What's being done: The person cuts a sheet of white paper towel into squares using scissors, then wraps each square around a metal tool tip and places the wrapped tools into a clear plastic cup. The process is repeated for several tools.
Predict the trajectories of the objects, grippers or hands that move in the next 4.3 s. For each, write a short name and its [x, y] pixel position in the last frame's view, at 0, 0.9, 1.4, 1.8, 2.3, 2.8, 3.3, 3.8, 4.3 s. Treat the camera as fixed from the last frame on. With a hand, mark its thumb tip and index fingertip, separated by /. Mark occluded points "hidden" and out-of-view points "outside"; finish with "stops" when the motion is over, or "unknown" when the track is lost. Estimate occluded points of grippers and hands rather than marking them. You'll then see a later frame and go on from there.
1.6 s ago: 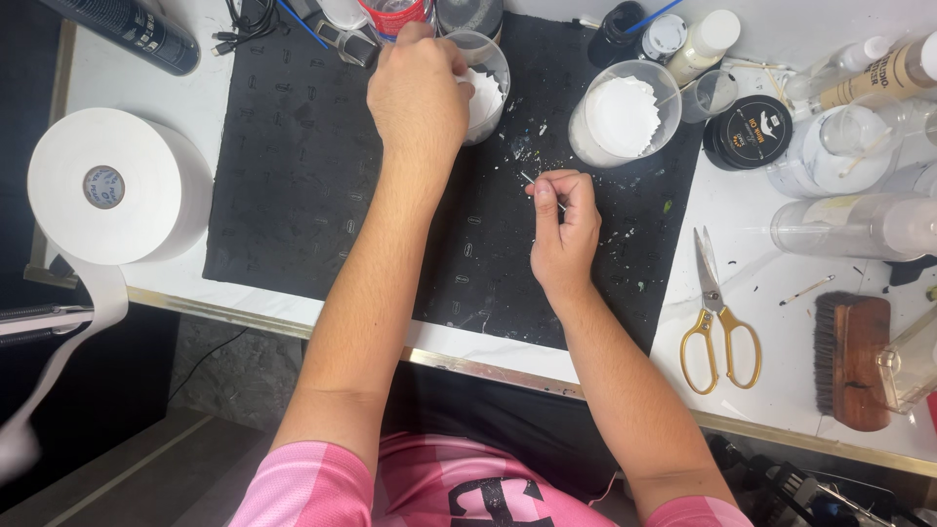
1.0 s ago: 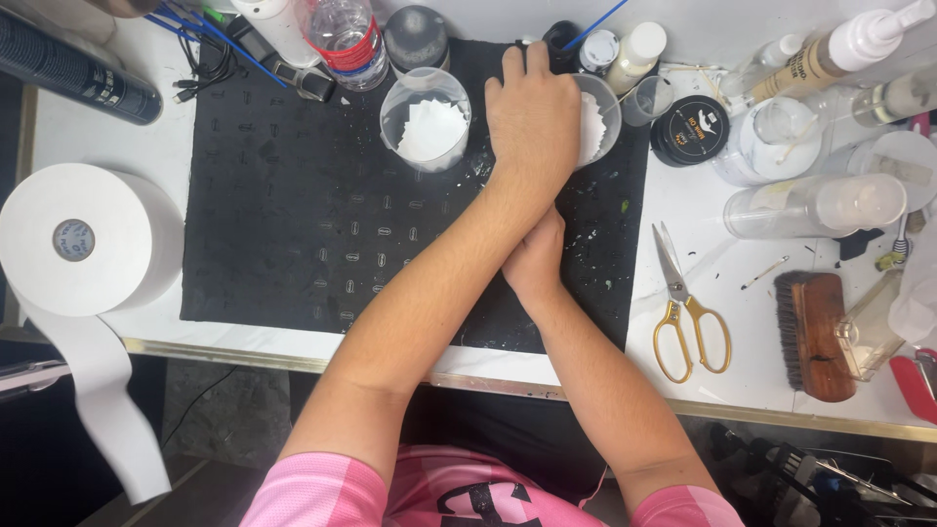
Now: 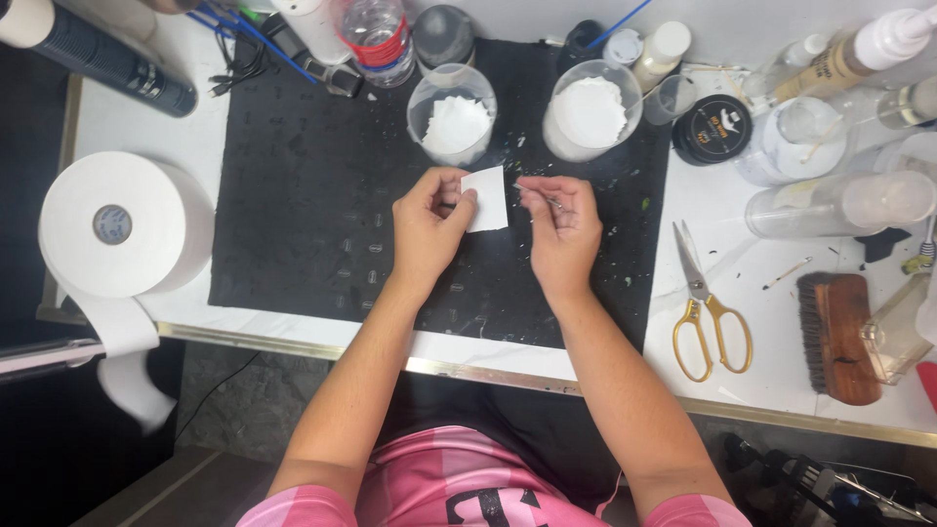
thin metal tool: [524, 187] [504, 197] [501, 197] [512, 202] [507, 203] [510, 209] [504, 205] [506, 201] [507, 197]
white paper square: [485, 199] [497, 203] [496, 204] [495, 202] [496, 209] [495, 207] [499, 212] [508, 202] [502, 192]
left hand: [474, 189]/[471, 173] [486, 192]/[486, 176] [484, 189]/[486, 178] [482, 188]/[484, 177] [482, 190]/[484, 178] [480, 194]/[484, 178] [485, 198]/[489, 182] [491, 199]/[492, 182] [486, 190]/[472, 176]
right hand: [533, 195]/[541, 187] [504, 201]/[513, 205] [505, 202]/[511, 204] [506, 201]/[509, 195] [500, 201]/[509, 199] [503, 208]/[508, 208] [505, 206]/[508, 207] [513, 193]/[516, 198] [505, 200]/[509, 194]

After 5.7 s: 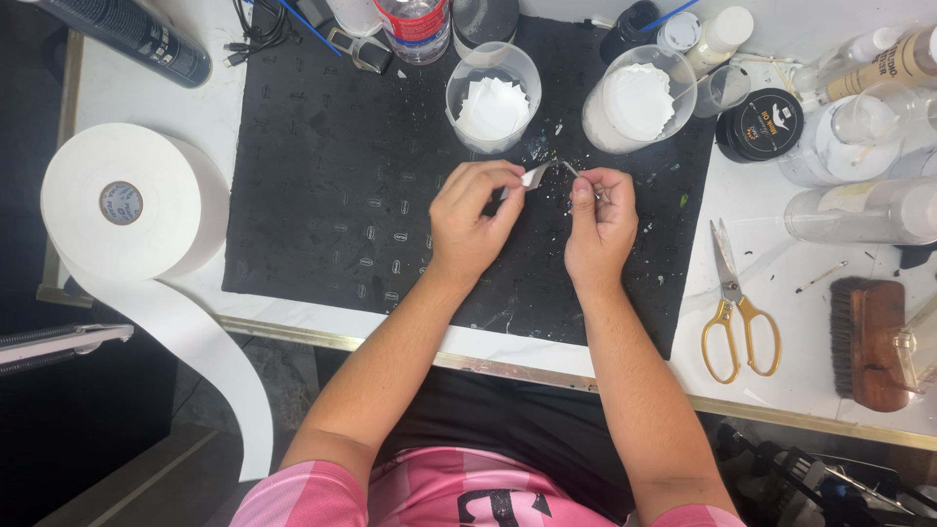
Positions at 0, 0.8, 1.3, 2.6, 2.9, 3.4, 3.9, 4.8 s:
thin metal tool: [571, 170] hidden hidden [602, 162] [576, 190] [577, 202] [577, 200] [578, 188]
white paper square: [534, 176] [504, 95] stops
white paper square: hidden hidden hidden [557, 172] [557, 191] [556, 193] [552, 203] [553, 200]
left hand: [520, 182]/[518, 177] [639, 90]/[634, 77] [624, 73]/[623, 70] [562, 163]/[557, 145] [549, 176]/[549, 161] [554, 179]/[554, 168] stops
right hand: [580, 183]/[582, 180] [577, 184]/[576, 177] [578, 186]/[579, 171] [605, 177]/[608, 173] [575, 191]/[579, 188] [571, 193]/[578, 197] stops

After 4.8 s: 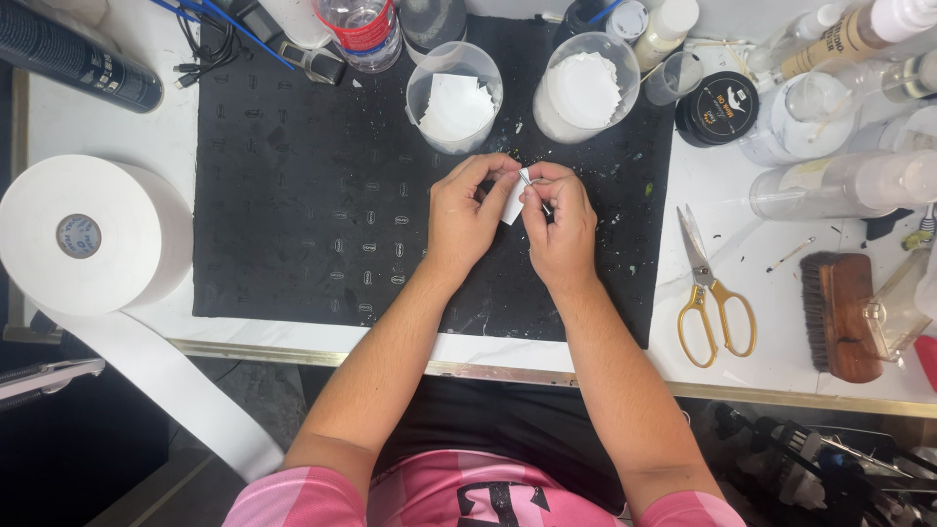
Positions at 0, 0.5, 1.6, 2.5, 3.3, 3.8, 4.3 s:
thin metal tool: [539, 183] hidden hidden hidden [564, 181] [560, 174] [553, 175]
white paper square: [515, 198] [546, 185] [570, 164] [573, 163] [548, 159] [536, 177] [473, 95]
left hand: [512, 174]/[514, 163] [542, 163]/[544, 155] [564, 163]/[567, 153] [557, 163]/[561, 154] [539, 180]/[515, 161] [516, 165]/[503, 154] [459, 68]/[450, 67]
right hand: [527, 190]/[534, 192] [558, 185]/[569, 181] [578, 168]/[577, 165] [571, 176]/[574, 165] [554, 183]/[558, 173] [572, 174]/[563, 178] [566, 175]/[557, 178]

